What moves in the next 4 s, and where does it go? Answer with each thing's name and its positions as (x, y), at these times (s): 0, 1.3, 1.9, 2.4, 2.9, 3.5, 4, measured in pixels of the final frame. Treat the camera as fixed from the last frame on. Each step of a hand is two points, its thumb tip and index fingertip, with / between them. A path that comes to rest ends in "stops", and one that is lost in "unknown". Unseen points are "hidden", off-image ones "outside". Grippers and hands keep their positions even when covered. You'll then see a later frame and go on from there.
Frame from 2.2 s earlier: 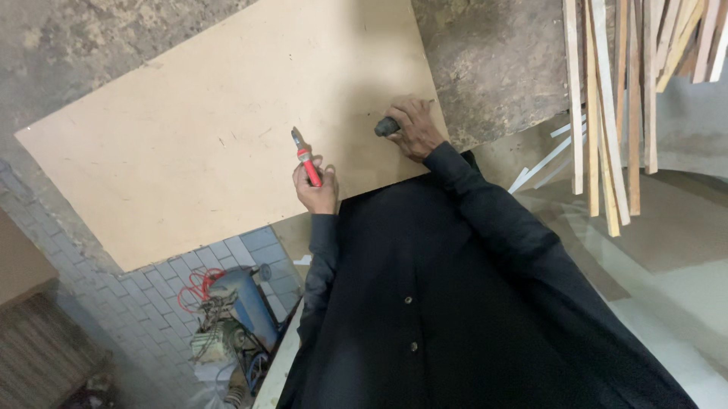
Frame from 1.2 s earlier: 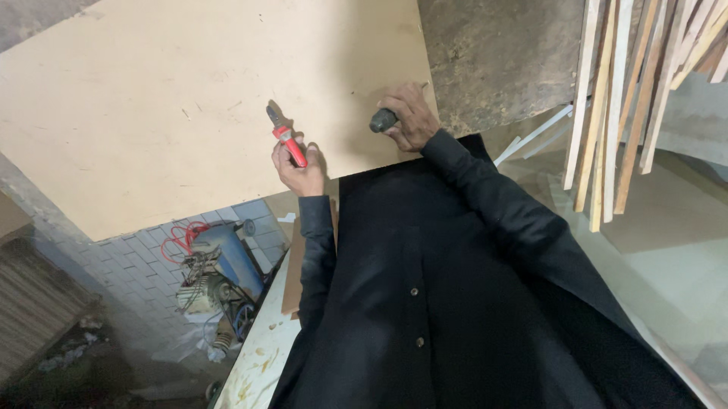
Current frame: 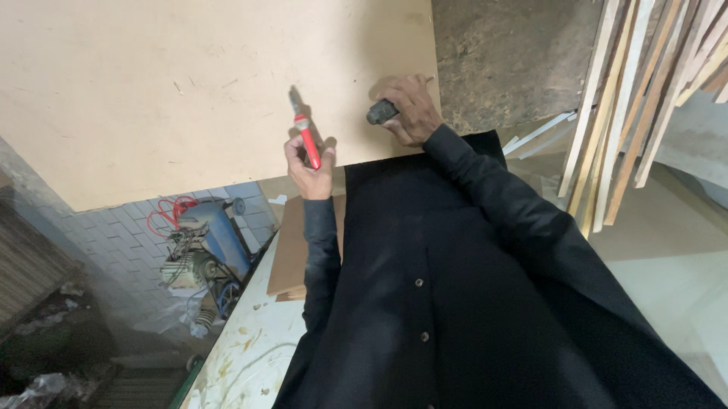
red-handled cutting pliers: (303, 125) (276, 180) (312, 142) (247, 175) (326, 143) (290, 137) (231, 184)
left hand: (329, 148)/(306, 134) (342, 174)/(313, 158) (358, 175)/(327, 151) (325, 177)/(293, 168) (337, 170)/(316, 154) (350, 164)/(331, 151) (306, 157)/(281, 151)
right hand: (378, 123)/(380, 95) (384, 112)/(382, 96) (389, 111)/(382, 94) (393, 108)/(385, 90) (394, 106)/(389, 86) (395, 104)/(389, 83) (401, 98)/(390, 79)

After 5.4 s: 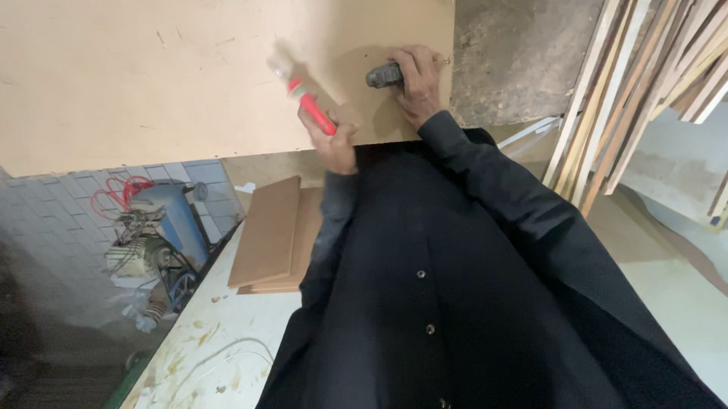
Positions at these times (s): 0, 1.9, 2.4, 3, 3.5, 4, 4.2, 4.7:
red-handled cutting pliers: (300, 92) (356, 39) (244, 15) (329, 20) (316, 37) outside (355, 8) outside
black-handled screwdriver: (392, 73) (386, 17) (381, 11) (381, 5) (383, 1) outside stops
left hand: (365, 131)/(324, 89) (330, 84)/(309, 35) (326, 66)/(297, 24) (353, 58)/(303, 5) (331, 46)/(290, 15) (337, 39)/(296, 2) (344, 48)/outside (337, 24)/(315, 12)
right hand: (401, 79)/(390, 53) (377, 18)/outside (371, 18)/outside (370, 12)/outside (376, 2)/outside outside stops

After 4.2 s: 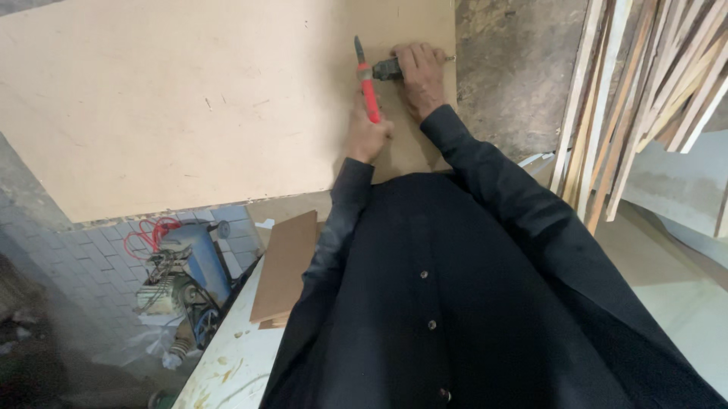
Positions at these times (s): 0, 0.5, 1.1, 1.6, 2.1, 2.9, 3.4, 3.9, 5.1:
red-handled cutting pliers: (366, 77) (261, 80) (334, 71) (324, 72) (322, 70) (349, 49) (299, 45) (337, 28) (346, 27)
black-handled screwdriver: (394, 68) (395, 68) (402, 68) (387, 29) (391, 30) (390, 24) (389, 20) (400, 25) hidden
left hand: (358, 108)/(324, 73) (352, 90)/(333, 82) (374, 105)/(335, 71) (363, 110)/(333, 75) (360, 107)/(337, 79) (367, 75)/(339, 36) (362, 68)/(325, 35) (332, 76)/(319, 30) (331, 57)/(338, 30)
right hand: (390, 66)/(387, 44) (393, 67)/(387, 41) (396, 67)/(397, 40) (380, 42)/(374, 13) (385, 32)/(382, 7) unknown

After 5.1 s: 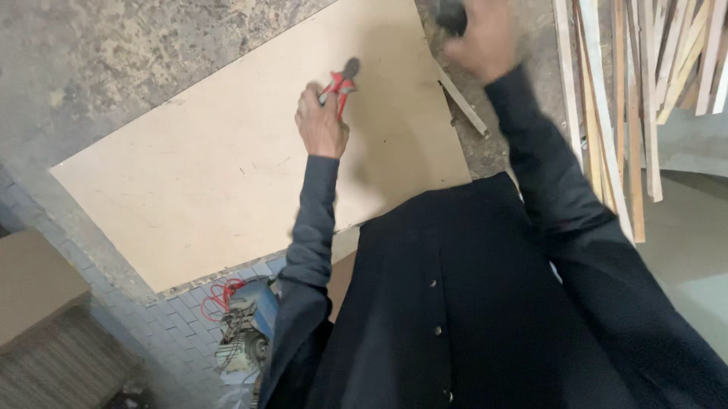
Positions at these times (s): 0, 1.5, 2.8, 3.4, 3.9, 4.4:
red-handled cutting pliers: (342, 83) (424, 149) (334, 204) (338, 204) (312, 244) (326, 189)
black-handled screwdriver: hidden (482, 120) (470, 139) stops
short thin wooden strip: (455, 93) (455, 93) (455, 93) (374, 121) (350, 174) (356, 175)
left hand: (335, 111)/(336, 88) (400, 171)/(414, 155) (322, 225)/(327, 212) (329, 219)/(329, 211) (303, 266)/(308, 243) (321, 201)/(319, 195)

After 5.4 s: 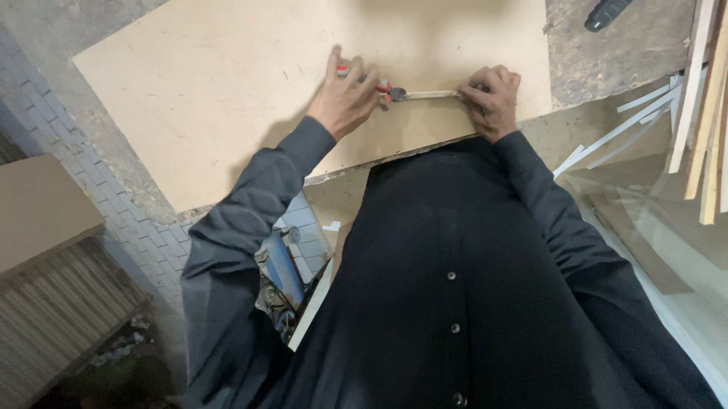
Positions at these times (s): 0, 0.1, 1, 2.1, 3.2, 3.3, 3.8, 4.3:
red-handled cutting pliers: (380, 91) (381, 90) (371, 86) (377, 96) (385, 115) stops
left hand: (374, 101)/(368, 95) (374, 101)/(370, 91) (361, 97)/(362, 87) (369, 103)/(376, 80) (374, 138)/(369, 119) (375, 139)/(369, 120) (381, 142)/(371, 122) (379, 143)/(372, 117)

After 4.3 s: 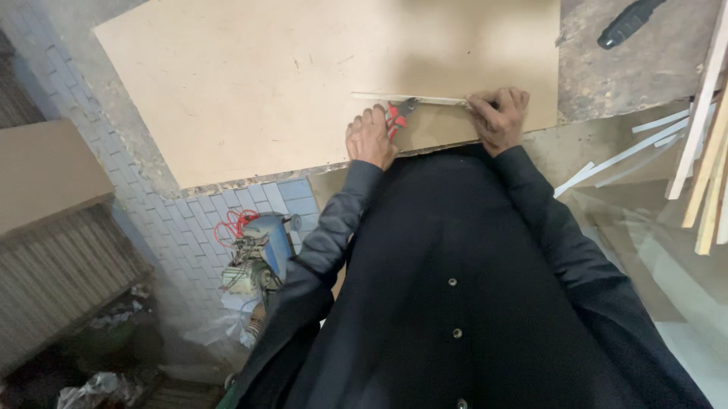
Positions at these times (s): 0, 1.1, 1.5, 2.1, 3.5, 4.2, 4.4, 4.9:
red-handled cutting pliers: (396, 116) (403, 124) (396, 115) (393, 113) (398, 106) (435, 148) (449, 152) (386, 101)
short thin wooden strip: (414, 99) (406, 96) (406, 93) (407, 92) (404, 91) (407, 85) (426, 75) (426, 75)
left hand: (385, 141)/(380, 114) (403, 155)/(393, 137) (388, 145)/(380, 118) (381, 129)/(379, 119) (387, 134)/(387, 118) (421, 159)/(422, 152) (435, 160)/(433, 153) (368, 123)/(379, 108)
right hand: (467, 109)/(469, 99) (464, 114)/(467, 108) (462, 113)/(465, 105) (461, 111)/(467, 105) (459, 111)/(463, 105) (460, 134)/(466, 117) (479, 151)/(473, 151) (479, 167)/(501, 135)

